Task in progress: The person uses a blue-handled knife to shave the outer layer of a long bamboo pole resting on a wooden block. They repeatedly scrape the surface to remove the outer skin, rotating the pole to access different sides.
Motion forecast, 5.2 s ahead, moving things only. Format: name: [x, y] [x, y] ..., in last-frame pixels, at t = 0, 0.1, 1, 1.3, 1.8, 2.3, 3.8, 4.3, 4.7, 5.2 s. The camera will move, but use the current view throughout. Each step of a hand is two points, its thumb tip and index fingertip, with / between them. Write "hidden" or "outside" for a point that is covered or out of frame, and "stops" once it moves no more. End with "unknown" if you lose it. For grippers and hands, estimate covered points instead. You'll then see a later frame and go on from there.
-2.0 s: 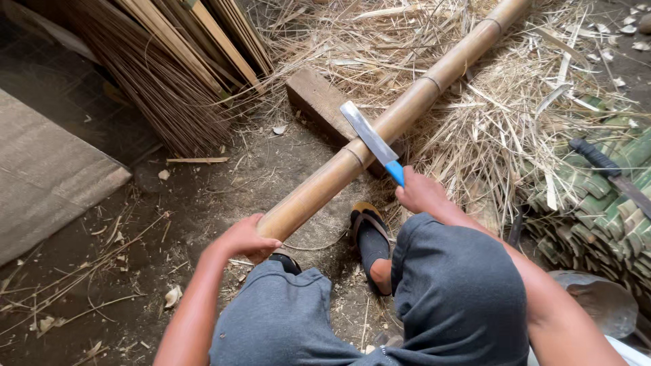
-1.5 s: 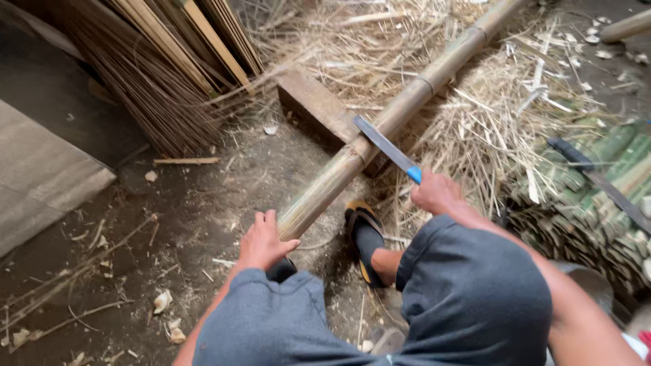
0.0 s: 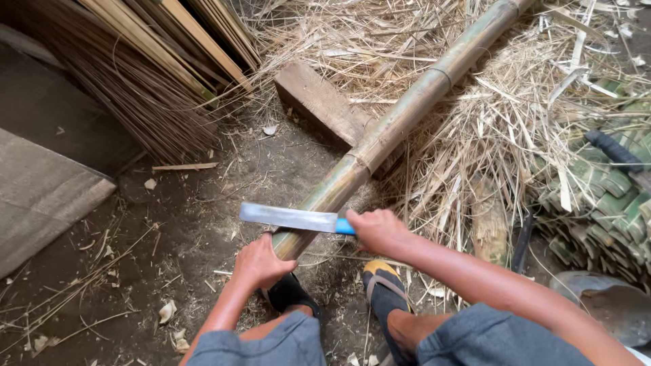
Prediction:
blue-handled knife: [308, 221] [348, 150] [306, 230] [332, 170] [328, 180] [365, 154] [322, 202] [334, 212] [378, 155] [464, 110]
long bamboo pole: [397, 124] [393, 121] [395, 132] [388, 124] [399, 123] [403, 124] [402, 122] [401, 119] [410, 120] [415, 107]
right hand: [369, 225]/[367, 220] [388, 186]/[390, 177] [372, 229]/[366, 226] [375, 208]/[372, 202] [378, 215]/[373, 208] [404, 198]/[402, 187] [384, 225]/[378, 220] [395, 216]/[388, 216] [415, 194]/[414, 184] [472, 155]/[480, 154]

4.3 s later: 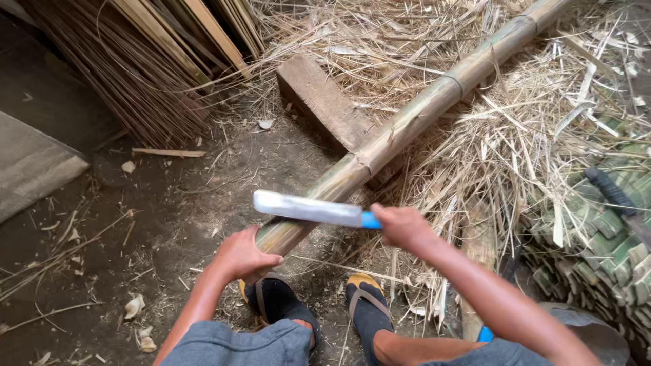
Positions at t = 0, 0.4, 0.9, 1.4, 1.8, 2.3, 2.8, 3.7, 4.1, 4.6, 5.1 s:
blue-handled knife: [325, 211] [377, 157] [471, 121] [388, 148] [340, 172] [414, 143] [379, 143] [323, 209] [315, 226] [320, 221] [318, 217]
long bamboo pole: [407, 124] [416, 126] [423, 113] [418, 121] [414, 117] [424, 118] [419, 122] [415, 123] [420, 126] [417, 128] [416, 123]
right hand: [387, 222]/[381, 221] [411, 202]/[410, 192] [473, 168]/[480, 168] [407, 190]/[412, 176] [396, 204]/[393, 197] [438, 177]/[443, 167] [401, 174]/[407, 167] [371, 212]/[368, 206] [362, 224]/[358, 218] [362, 234]/[356, 225] [364, 222]/[359, 203]

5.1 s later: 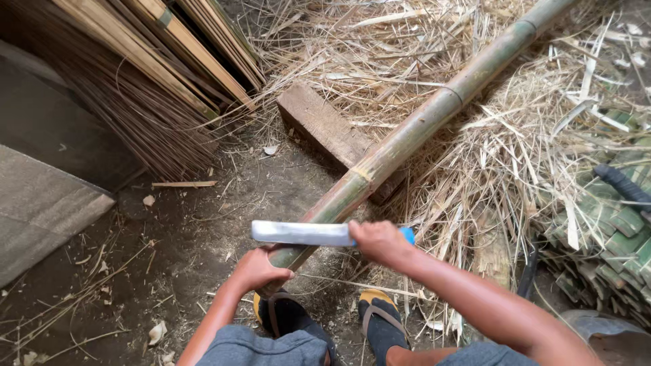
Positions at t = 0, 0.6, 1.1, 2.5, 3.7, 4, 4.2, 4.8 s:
blue-handled knife: [323, 234] [357, 192] [334, 212] [382, 157] [415, 151] [317, 242] [359, 167] [372, 172]
long bamboo pole: [410, 134] [419, 145] [420, 148] [421, 134] [418, 136] [420, 139] [411, 134] [417, 138]
left hand: [289, 272]/[276, 251] [290, 278]/[271, 243] [292, 274]/[272, 254] [292, 269]/[277, 250] [277, 259]/[255, 232] [288, 266]/[262, 241] [294, 265]/[269, 244] [298, 271]/[273, 247]
right hand: [369, 235]/[362, 217] [387, 224]/[388, 215] [372, 239]/[371, 228] [409, 186]/[413, 177] [428, 193]/[433, 189] [354, 242]/[352, 240] [387, 192]/[389, 182] [405, 202]/[406, 192]

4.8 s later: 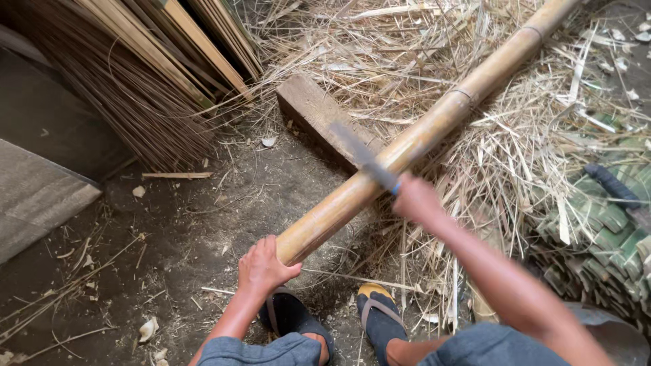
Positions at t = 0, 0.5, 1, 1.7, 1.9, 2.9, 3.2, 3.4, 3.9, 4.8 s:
blue-handled knife: [374, 170] [395, 165] [395, 164] [424, 160] [413, 148] [436, 134] [338, 223] [417, 134] [448, 132] [383, 170]
right hand: [406, 200]/[407, 190] [417, 203]/[422, 190] [411, 195]/[414, 192] [443, 195]/[447, 193] [430, 189]/[433, 184] [435, 175]/[439, 175] [384, 222]/[377, 214] [422, 178]/[425, 175] [452, 172]/[458, 170] [411, 203]/[410, 198]

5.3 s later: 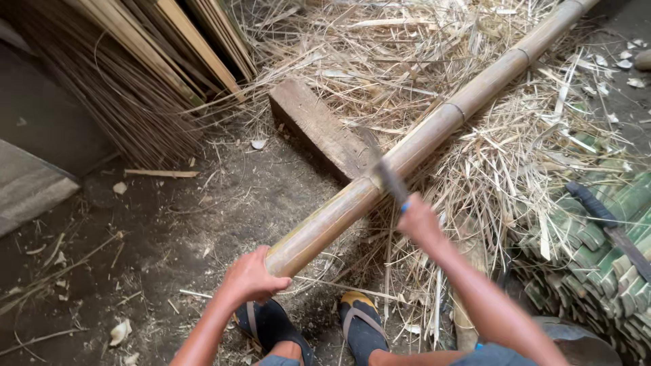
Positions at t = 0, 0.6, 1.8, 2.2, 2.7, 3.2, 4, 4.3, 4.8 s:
blue-handled knife: [390, 179] [347, 218] [420, 164] [417, 166] [426, 152] [354, 179] [323, 234] [343, 198] [383, 171]
long bamboo pole: [417, 146] [419, 155] [356, 171] [364, 168] [365, 177] [365, 178] [375, 181] [372, 184] [367, 188]
left hand: [285, 284]/[268, 260] [292, 293]/[270, 267] [189, 336]/[185, 308] [290, 251]/[276, 202] [270, 303]/[250, 255] [273, 298]/[249, 262] [277, 292]/[254, 255] [279, 296]/[255, 257] [261, 307]/[240, 265]
right hand: [407, 217]/[410, 211] [387, 248]/[383, 241] [430, 200]/[442, 202] [424, 206]/[433, 208] [437, 189]/[447, 188] [383, 205]/[384, 197] [371, 234]/[368, 226] [380, 225]/[379, 222] [414, 205]/[415, 201]

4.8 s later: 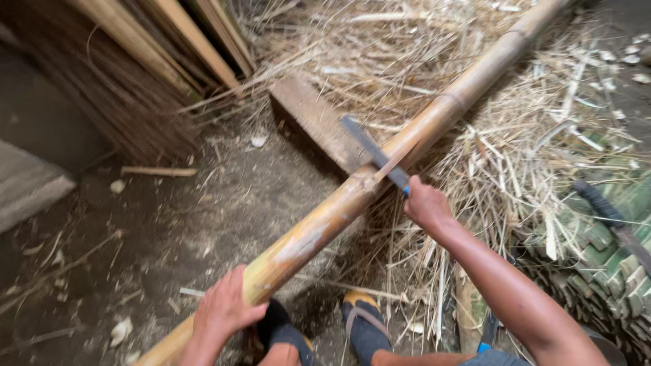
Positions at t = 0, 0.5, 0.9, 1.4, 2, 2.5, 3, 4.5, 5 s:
blue-handled knife: [384, 163] [419, 142] [318, 223] [352, 179] [372, 161] [390, 159] [409, 140] [308, 277] [331, 246]
long bamboo pole: [368, 181] [363, 175] [362, 177] [363, 174] [353, 190] [357, 195] [354, 195] [370, 193] [373, 194]
left hand: [266, 303]/[243, 262] [269, 299]/[242, 258] [267, 295]/[242, 261] [271, 301]/[247, 263] [272, 307]/[245, 268] [277, 308]/[250, 269] [272, 308]/[245, 269] [273, 326]/[246, 288] [279, 319]/[251, 285]
right hand: [417, 196]/[417, 192] [436, 182]/[442, 173] [364, 231]/[362, 228] [392, 207]/[394, 196] [399, 193]/[404, 190] [408, 192]/[413, 190] [427, 176]/[431, 175] [359, 266]/[353, 259] [385, 259]/[372, 248]

